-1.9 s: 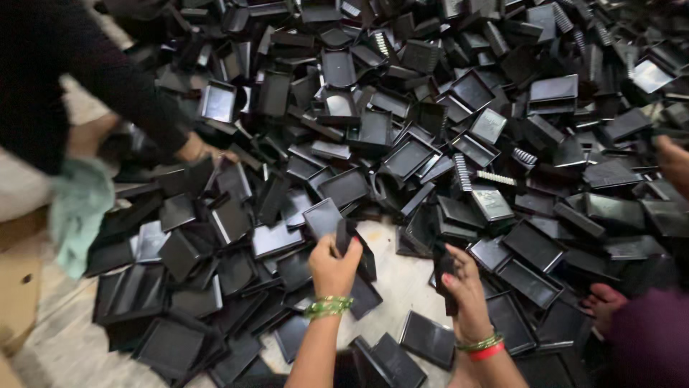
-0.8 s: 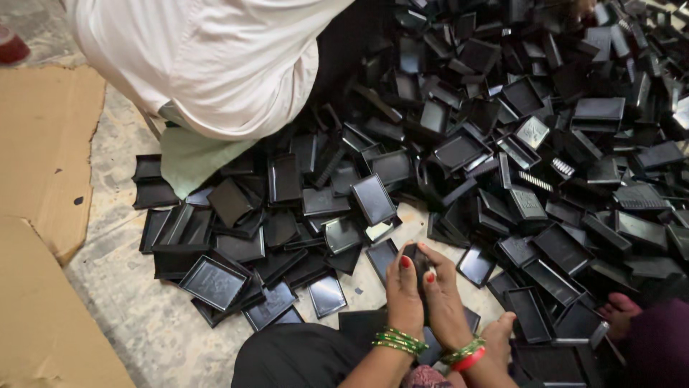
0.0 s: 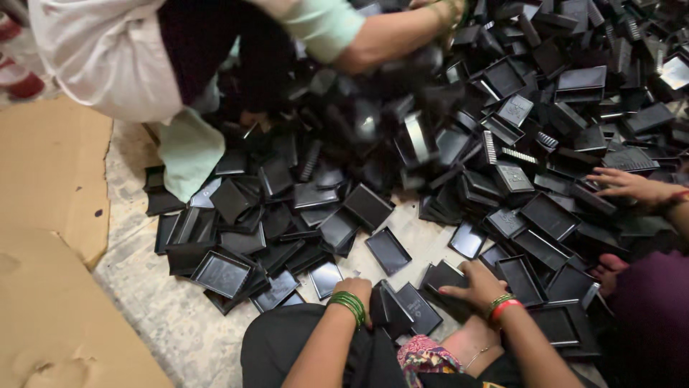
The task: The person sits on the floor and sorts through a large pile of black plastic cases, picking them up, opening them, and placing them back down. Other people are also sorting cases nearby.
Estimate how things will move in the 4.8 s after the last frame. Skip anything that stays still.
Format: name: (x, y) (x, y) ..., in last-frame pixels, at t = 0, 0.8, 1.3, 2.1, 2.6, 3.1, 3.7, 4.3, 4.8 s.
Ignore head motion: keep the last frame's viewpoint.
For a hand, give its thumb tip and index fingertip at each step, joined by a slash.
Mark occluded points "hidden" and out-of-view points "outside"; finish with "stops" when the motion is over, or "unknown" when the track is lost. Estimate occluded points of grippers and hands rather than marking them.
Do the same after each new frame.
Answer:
black plastic case: (445, 287) (432, 296) (429, 301) (387, 310) (177, 301) hidden hidden hidden hidden
stack of black plastic cases: (390, 310) (398, 320) (396, 317) (256, 293) hidden hidden hidden hidden hidden
left hand: (369, 330)/(362, 295) (380, 337)/(388, 308) (376, 335)/(388, 301) (270, 284)/(257, 270) unknown
right hand: (435, 289)/(455, 266) (421, 305)/(444, 273) (421, 297)/(435, 279) (387, 331)/(382, 302) (156, 327)/(160, 263) (265, 272)/(265, 253) (403, 275)/(412, 247) (399, 270)/(397, 237) (409, 247)/(413, 243)

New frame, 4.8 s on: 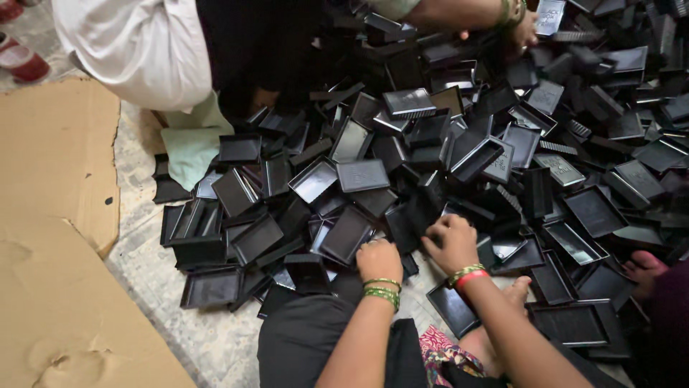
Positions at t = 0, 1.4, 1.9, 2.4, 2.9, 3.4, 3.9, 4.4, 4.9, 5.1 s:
black plastic case: hidden (433, 261) (416, 268) (410, 279) (417, 277) (427, 320) (427, 312) stops
black plastic case half: hidden hidden hidden hidden hidden hidden hidden (381, 230) (372, 239) (377, 246)
left hand: (397, 242)/(384, 245) (417, 251)/(415, 249) (379, 236)/(422, 239) (389, 231)/(420, 245) (411, 232)/(405, 244) (403, 285)/(393, 285) (378, 271)/(376, 270) (374, 237)/(366, 234) (385, 242)/(353, 216) (372, 268)/(365, 228)
right hand: (423, 238)/(427, 234) (438, 259)/(442, 244) (428, 272)/(434, 235) (425, 283)/(428, 244) (445, 262)/(425, 253) (418, 308)/(431, 308) (428, 292)/(436, 279) (426, 240)/(447, 216) (450, 236)/(457, 226) (459, 237)/(466, 233)

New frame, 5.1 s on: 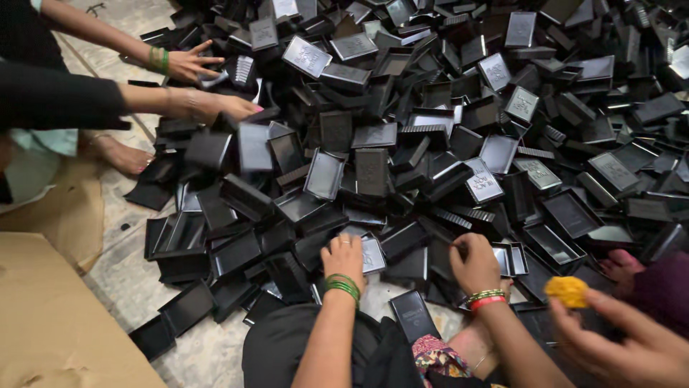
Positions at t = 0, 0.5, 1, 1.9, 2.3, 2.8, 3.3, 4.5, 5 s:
black plastic case: hidden (364, 247) (364, 247) (353, 231) (339, 226) (351, 227) (372, 225) (399, 234) (438, 228)
yellow marigold flower: (566, 291) (566, 291) (528, 311) hidden hidden (401, 282) (325, 285) (256, 291) (245, 366)
left hand: (363, 277)/(355, 237) (379, 271)/(344, 233) (378, 270)/(344, 232) (376, 240)/(347, 231) (358, 225)/(344, 226) (369, 223)/(354, 225) (397, 242)/(380, 228) (166, 115)/(208, 126) (228, 199)/(225, 198)
right hand: (449, 243)/(455, 239) (526, 311)/(521, 296) (542, 298)/(517, 283) (395, 301)/(409, 274) (405, 289)/(425, 260) (400, 283)/(393, 273) (345, 288)/(328, 264) (267, 294)/(258, 276) (264, 377)/(260, 354)

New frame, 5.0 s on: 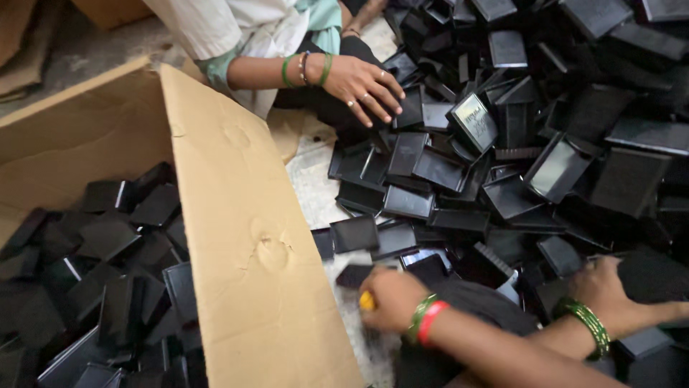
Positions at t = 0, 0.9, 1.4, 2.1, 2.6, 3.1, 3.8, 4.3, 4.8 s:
black plastic case: (651, 278) (582, 257) (614, 301) (535, 256) (549, 262) (558, 273) (556, 267) (570, 294) (562, 309)
black plastic tray: (355, 277) (373, 296) stops
left hand: (402, 144)/(394, 141) (563, 250)/(548, 243) (609, 333)/(625, 310) (532, 257)/(573, 241) (578, 258)/(578, 258) (575, 252)/(586, 263) (571, 253)/(577, 260) (577, 272)/(560, 267) (574, 272)/(549, 281)
right hand: (368, 315)/(369, 293) (368, 293)/(366, 268) (582, 269)/(587, 260) (537, 243)/(542, 216) (561, 267)/(555, 249) (573, 273)/(577, 243) (576, 269)/(574, 244) (598, 271)/(592, 276) (591, 288)/(589, 288)

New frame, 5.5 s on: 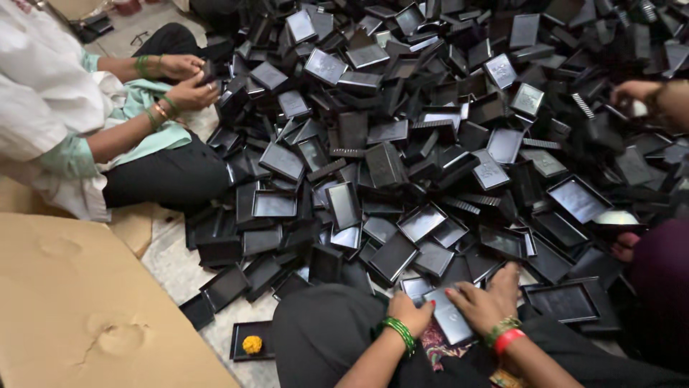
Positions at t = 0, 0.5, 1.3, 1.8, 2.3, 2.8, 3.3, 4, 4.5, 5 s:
black plastic case: (450, 315) (431, 310) hidden hidden hidden hidden hidden hidden hidden hidden
black plastic case: hidden hidden hidden hidden (404, 229) (398, 231) (395, 233) (426, 261) (424, 298) (421, 284)
left hand: (436, 296)/(408, 289) (429, 276)/(419, 284) (433, 283)/(400, 274) (393, 239)/(390, 233) (407, 234)/(389, 233) (399, 230)/(399, 218) (419, 238)/(403, 224) (418, 241)/(413, 254) (403, 269)/(385, 268) (399, 239)/(383, 246)
right hand: (441, 287)/(452, 282) (419, 267)/(428, 263) (423, 279)/(426, 260) (444, 244)/(462, 238) (412, 246)/(421, 230) (412, 244)/(411, 219) (417, 242)/(410, 222) (435, 244)/(437, 244) (431, 286)/(441, 273) (426, 245)/(425, 232)

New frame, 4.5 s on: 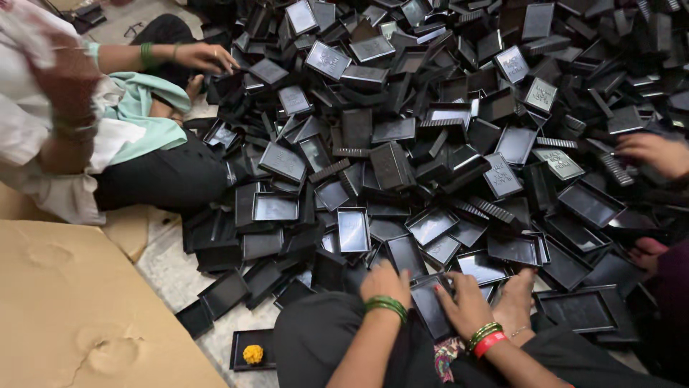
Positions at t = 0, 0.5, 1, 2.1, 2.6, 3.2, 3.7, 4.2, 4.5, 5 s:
black plastic case: hidden (387, 240) (409, 256) (403, 266) (423, 255) (407, 258) (411, 259) (416, 268) (418, 277) (435, 313)
ribbed black case half: hidden hidden hidden hidden (459, 238) (422, 260) hidden hidden hidden hidden
left hand: (408, 268)/(388, 268) (403, 239)/(387, 245) (414, 237)/(411, 229) (389, 214)/(372, 213) (427, 266)/(401, 262) (401, 235)/(389, 220) (407, 233)/(398, 213) (397, 230)/(402, 243) (416, 240)/(401, 259) (410, 271)/(384, 273)
right hand: (436, 286)/(446, 273) (431, 244)/(430, 231) (423, 230)/(420, 224) (390, 254)/(395, 231) (463, 222)/(450, 209) (419, 245)/(406, 236) (418, 242)/(404, 230) (428, 245)/(414, 247) (426, 268)/(424, 261) (441, 305)/(444, 287)

